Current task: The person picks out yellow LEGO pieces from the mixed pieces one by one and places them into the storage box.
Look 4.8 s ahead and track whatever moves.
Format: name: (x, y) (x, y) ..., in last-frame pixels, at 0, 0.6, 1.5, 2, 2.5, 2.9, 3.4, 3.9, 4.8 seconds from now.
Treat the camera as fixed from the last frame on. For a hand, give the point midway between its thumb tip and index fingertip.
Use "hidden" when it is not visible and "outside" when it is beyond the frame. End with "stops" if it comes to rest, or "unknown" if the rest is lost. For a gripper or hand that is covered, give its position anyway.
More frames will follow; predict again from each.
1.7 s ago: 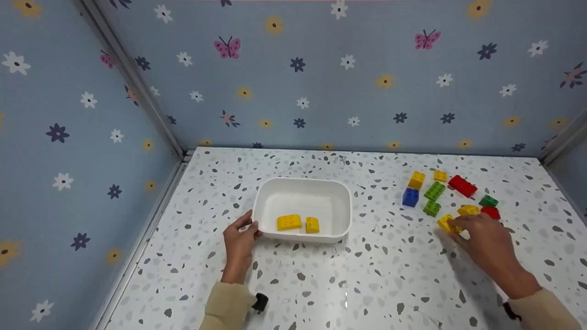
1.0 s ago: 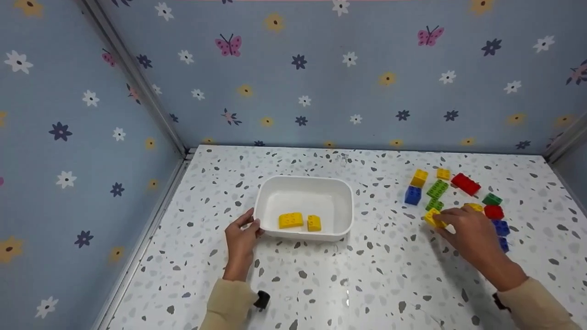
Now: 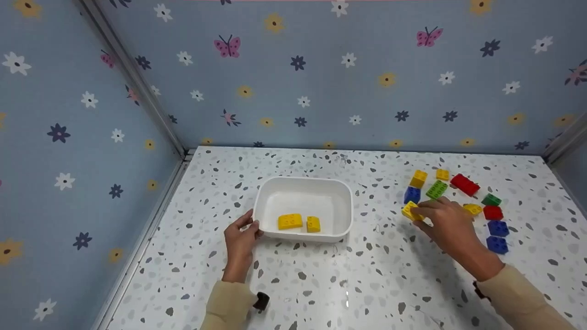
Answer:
yellow rectangular LEGO brick: (412, 211) (401, 209) (384, 208) (376, 209) (369, 205) (362, 200) (351, 197) (343, 193) (328, 198)
right hand: (406, 213) (394, 211) (378, 211) (370, 210) (363, 207) (356, 204) (346, 199) (338, 197) (323, 200)

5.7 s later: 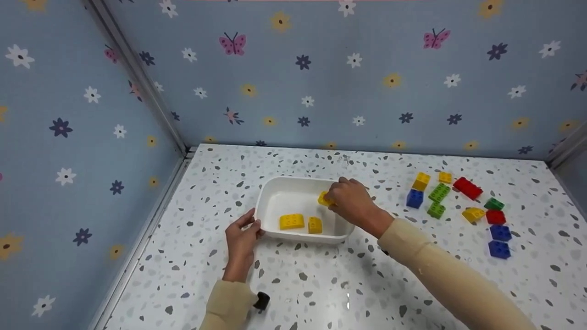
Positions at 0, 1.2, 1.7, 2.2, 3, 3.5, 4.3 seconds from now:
right hand: (321, 200) (321, 202) (321, 203) (321, 204) (321, 205) (326, 202) (348, 196)

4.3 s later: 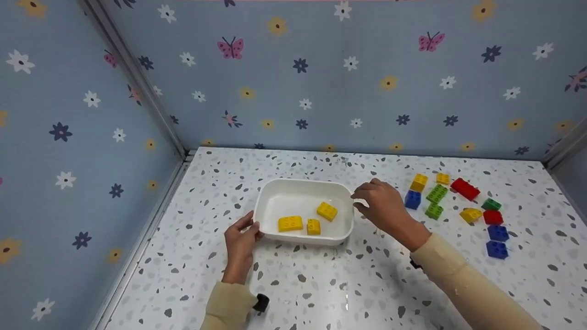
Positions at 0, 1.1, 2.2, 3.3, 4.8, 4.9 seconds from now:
right hand: (346, 198) (375, 196) (402, 186) (414, 178) stops

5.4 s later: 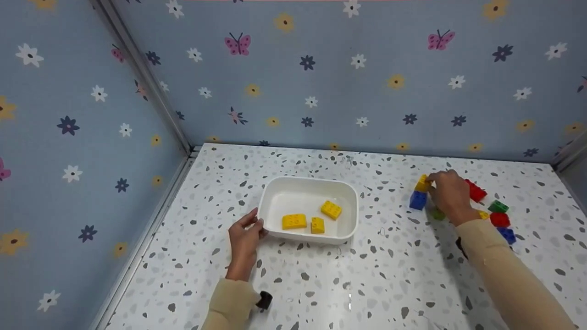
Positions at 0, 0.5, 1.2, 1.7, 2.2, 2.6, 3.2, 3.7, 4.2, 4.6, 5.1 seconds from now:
tall yellow square LEGO brick: (423, 184) (425, 182) (417, 178) (405, 179) (397, 181) (391, 181) (381, 183) (376, 183) (371, 183) (366, 182) (358, 182)
right hand: (420, 180) (424, 177) (414, 174) (402, 175) (393, 178) (388, 178) (378, 180) (372, 180) (367, 181) (363, 180) (354, 181)

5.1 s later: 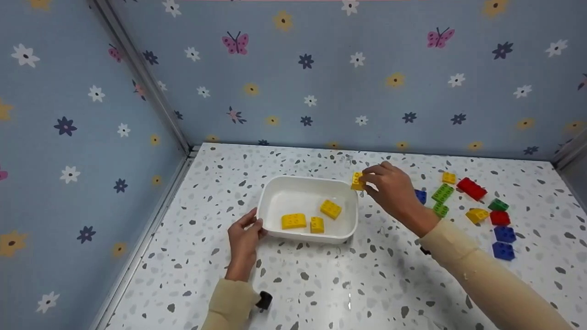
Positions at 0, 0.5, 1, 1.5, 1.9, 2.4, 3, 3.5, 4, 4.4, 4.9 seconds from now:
tall yellow square LEGO brick: (358, 182) (348, 184) (342, 188) (335, 191) (330, 194) (326, 196) (320, 198) (317, 201) (315, 202) stops
right hand: (354, 180) (344, 183) (337, 186) (330, 189) (325, 193) (321, 194) (316, 196) (313, 198) (310, 198) stops

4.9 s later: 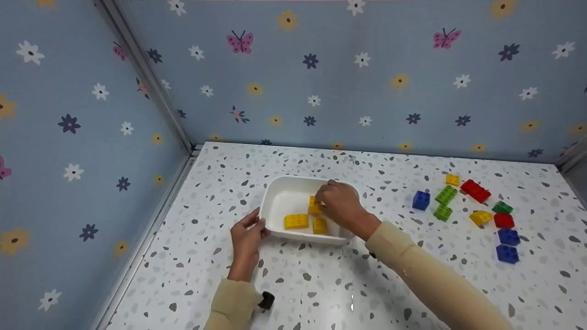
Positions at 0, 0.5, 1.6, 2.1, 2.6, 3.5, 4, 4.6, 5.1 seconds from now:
right hand: (309, 200) (311, 202) (324, 200) (344, 195) (370, 195) (397, 201) (411, 208) (430, 211) (440, 214)

